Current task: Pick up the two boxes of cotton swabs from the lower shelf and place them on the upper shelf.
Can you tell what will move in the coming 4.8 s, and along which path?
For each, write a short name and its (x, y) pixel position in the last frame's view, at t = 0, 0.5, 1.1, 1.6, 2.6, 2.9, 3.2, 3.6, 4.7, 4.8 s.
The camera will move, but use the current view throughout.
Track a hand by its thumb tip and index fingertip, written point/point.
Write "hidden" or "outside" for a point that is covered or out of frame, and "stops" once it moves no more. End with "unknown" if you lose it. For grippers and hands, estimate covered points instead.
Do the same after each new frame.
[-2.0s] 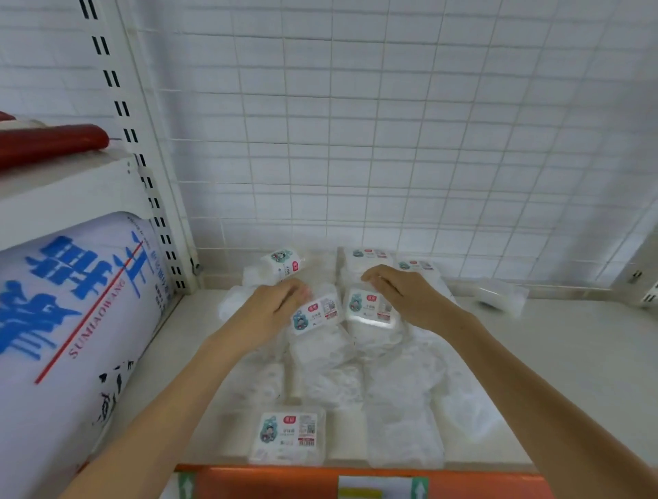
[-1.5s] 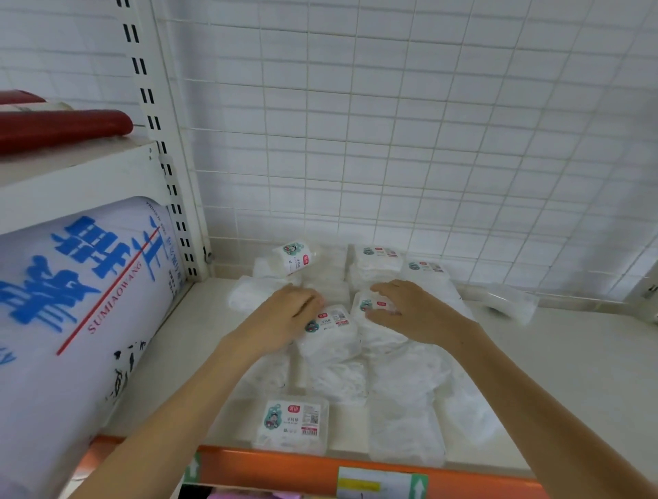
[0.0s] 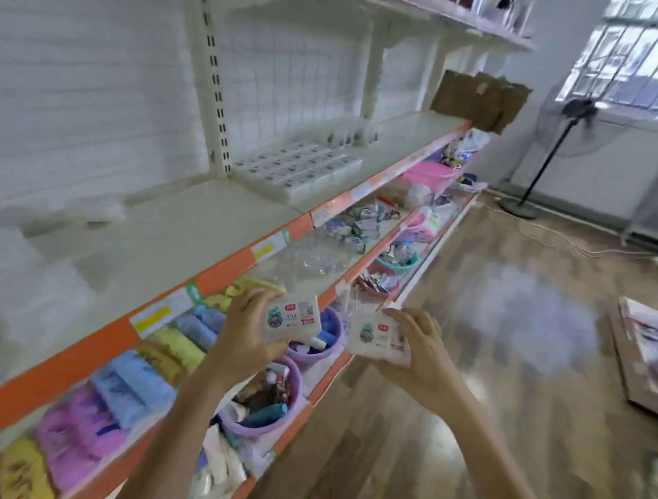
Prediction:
clear cotton swab box: (291, 317) (389, 282) (384, 177) (357, 165) (353, 173) (352, 172) (353, 172) hidden hidden hidden
clear cotton swab box: (378, 336) (456, 307) (429, 203) (387, 154) (372, 160) (370, 161) (373, 160) (389, 147) hidden hidden
left hand: (290, 341)/(289, 294) (386, 297)/(385, 262) (393, 184)/(374, 170) (367, 169)/(347, 157) (358, 177)/(345, 167) (357, 177)/(345, 168) (360, 177)/(344, 167) (361, 175)/(345, 183) (343, 419)/(321, 423) (320, 431)/(296, 435)
right hand: (372, 363)/(380, 307) (451, 323)/(458, 286) (426, 214)/(429, 187) (388, 166)/(379, 147) (371, 172)/(368, 160) (370, 171)/(365, 162) (372, 170)/(362, 157) (383, 164)/(369, 163) (333, 343)/(302, 348) (316, 348)/(276, 356)

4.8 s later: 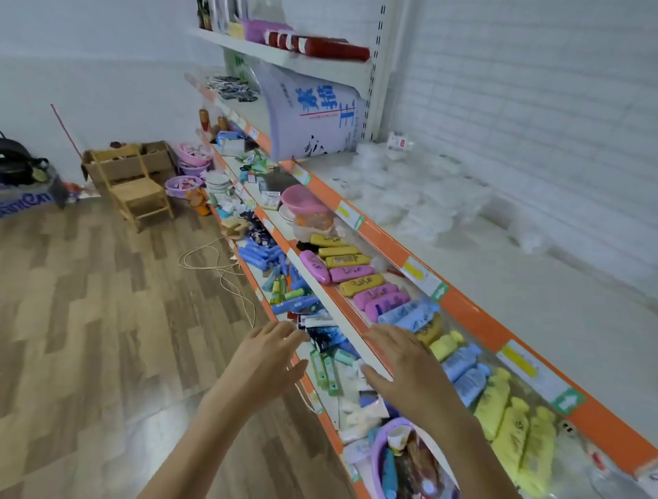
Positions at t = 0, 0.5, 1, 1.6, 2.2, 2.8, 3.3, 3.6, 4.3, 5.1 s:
clear cotton swab box: hidden hidden hidden (403, 171) (401, 169) (385, 160) (385, 167) (385, 169) (382, 164) (408, 283)
clear cotton swab box: hidden hidden hidden (422, 175) (420, 172) (414, 178) (406, 183) (402, 179) (405, 168) (410, 355)
left hand: (300, 373)/(304, 348) (360, 187)/(363, 180) (396, 164)/(409, 155) (395, 173)/(411, 165) (396, 168)/(408, 162) (390, 152)/(392, 154) (379, 175)/(398, 160) (379, 175)/(395, 161) (377, 174)/(391, 154) (385, 286)/(432, 280)
right hand: (357, 359)/(358, 327) (413, 179)/(415, 163) (434, 184)/(436, 178) (429, 169)/(429, 170) (421, 168)/(426, 168) (429, 161)/(418, 167) (414, 157)/(418, 167) (394, 188)/(407, 165) (399, 179)/(415, 155) (384, 360)/(446, 348)

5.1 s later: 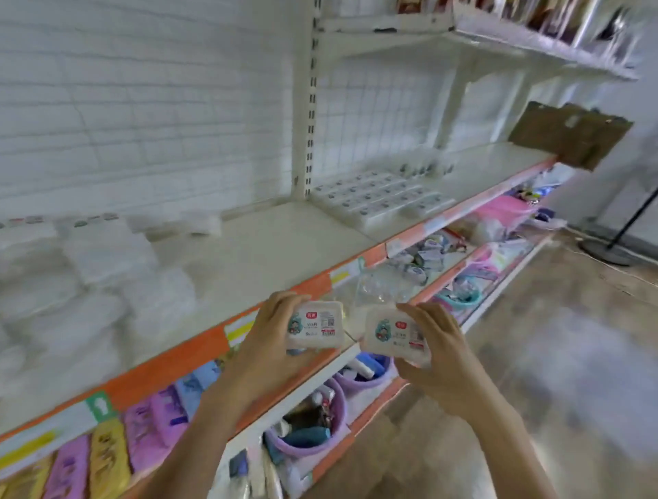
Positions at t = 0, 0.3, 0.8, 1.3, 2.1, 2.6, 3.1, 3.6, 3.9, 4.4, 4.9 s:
clear cotton swab box: (315, 324) (421, 348) (454, 285) (409, 203) (388, 222) (391, 219) (387, 223) stops
clear cotton swab box: (397, 334) (519, 389) (521, 311) (437, 210) (407, 214) stops
left hand: (319, 350)/(313, 300) (421, 370)/(415, 326) (456, 299)/(448, 268) (424, 210)/(402, 195) (390, 233)/(383, 207) (397, 230)/(390, 212) (398, 229)/(379, 216) (434, 236)/(407, 242) (503, 328)/(487, 337) (527, 450)/(518, 454) outside
right hand: (392, 362)/(395, 303) (514, 416)/(512, 354) (511, 327)/(516, 286) (439, 219)/(434, 191) (421, 213)/(408, 210) (418, 215)/(410, 211) (418, 215)/(408, 212) (441, 212)/(424, 204) (483, 272)/(465, 274) (487, 361)/(471, 364) (364, 370)/(349, 367)

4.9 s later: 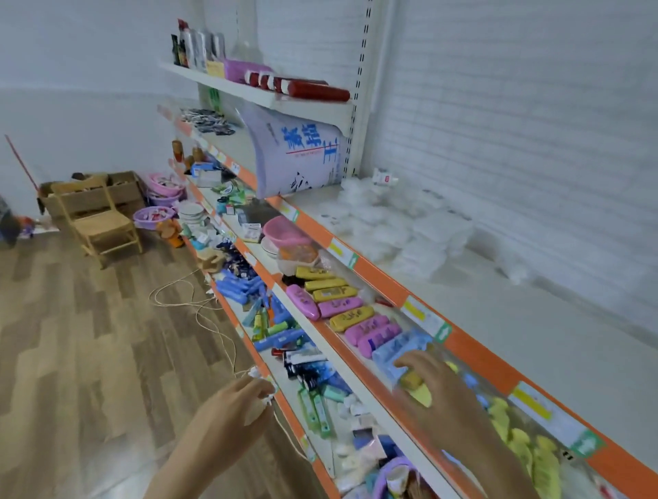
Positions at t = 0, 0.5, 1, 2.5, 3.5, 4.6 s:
clear cotton swab box: hidden (426, 179) (425, 181) (406, 183) (421, 379) outside
clear cotton swab box: hidden (448, 197) (458, 213) (435, 189) outside hidden
left hand: (274, 405)/(281, 389) (355, 231)/(359, 228) (420, 201)/(428, 180) (402, 202)/(418, 180) (403, 390)/(455, 386) outside
right hand: (390, 383)/(388, 365) (453, 229)/(455, 216) (458, 215)/(472, 213) (426, 198)/(457, 190) (386, 486)/outside unknown

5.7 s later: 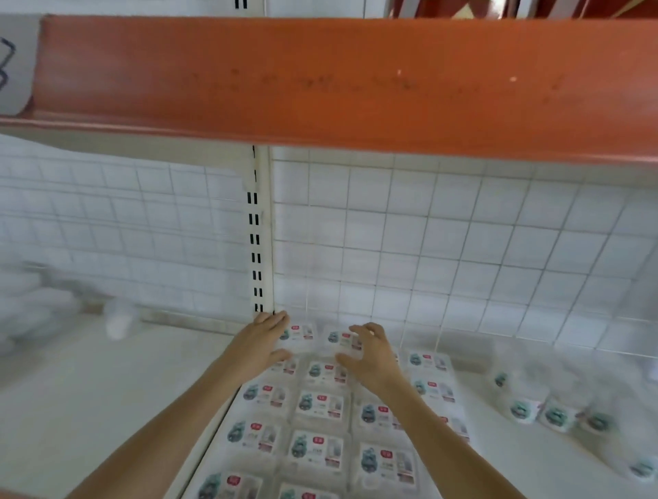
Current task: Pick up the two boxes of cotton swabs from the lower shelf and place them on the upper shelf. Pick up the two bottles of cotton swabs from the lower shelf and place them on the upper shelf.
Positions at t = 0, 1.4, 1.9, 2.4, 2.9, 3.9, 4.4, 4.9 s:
round cotton swab bottle: (120, 319) (120, 319) (120, 319) (120, 319) (120, 319) (120, 315) (120, 314) outside
left hand: (292, 349)/(289, 310) (280, 343)/(280, 315) outside unknown
right hand: (337, 353)/(350, 324) (346, 363)/(348, 331) outside unknown

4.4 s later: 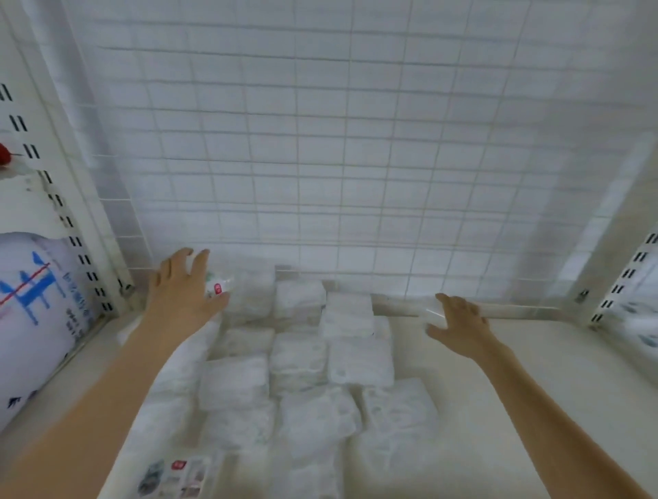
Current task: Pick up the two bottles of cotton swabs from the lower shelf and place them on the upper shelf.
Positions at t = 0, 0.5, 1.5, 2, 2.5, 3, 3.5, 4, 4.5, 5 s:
round cotton swab bottle: (216, 286) (256, 298) (298, 329) (590, 464) outside outside outside outside outside outside
round cotton swab bottle: (436, 312) (383, 282) (366, 323) outside hidden hidden outside outside outside outside
left hand: (222, 294)/(202, 254) (271, 302)/(259, 277) (292, 303)/(313, 301) (647, 448)/(608, 424) unknown
right hand: (429, 327)/(439, 294) (378, 286)/(388, 263) (362, 297)/(358, 285) outside unknown

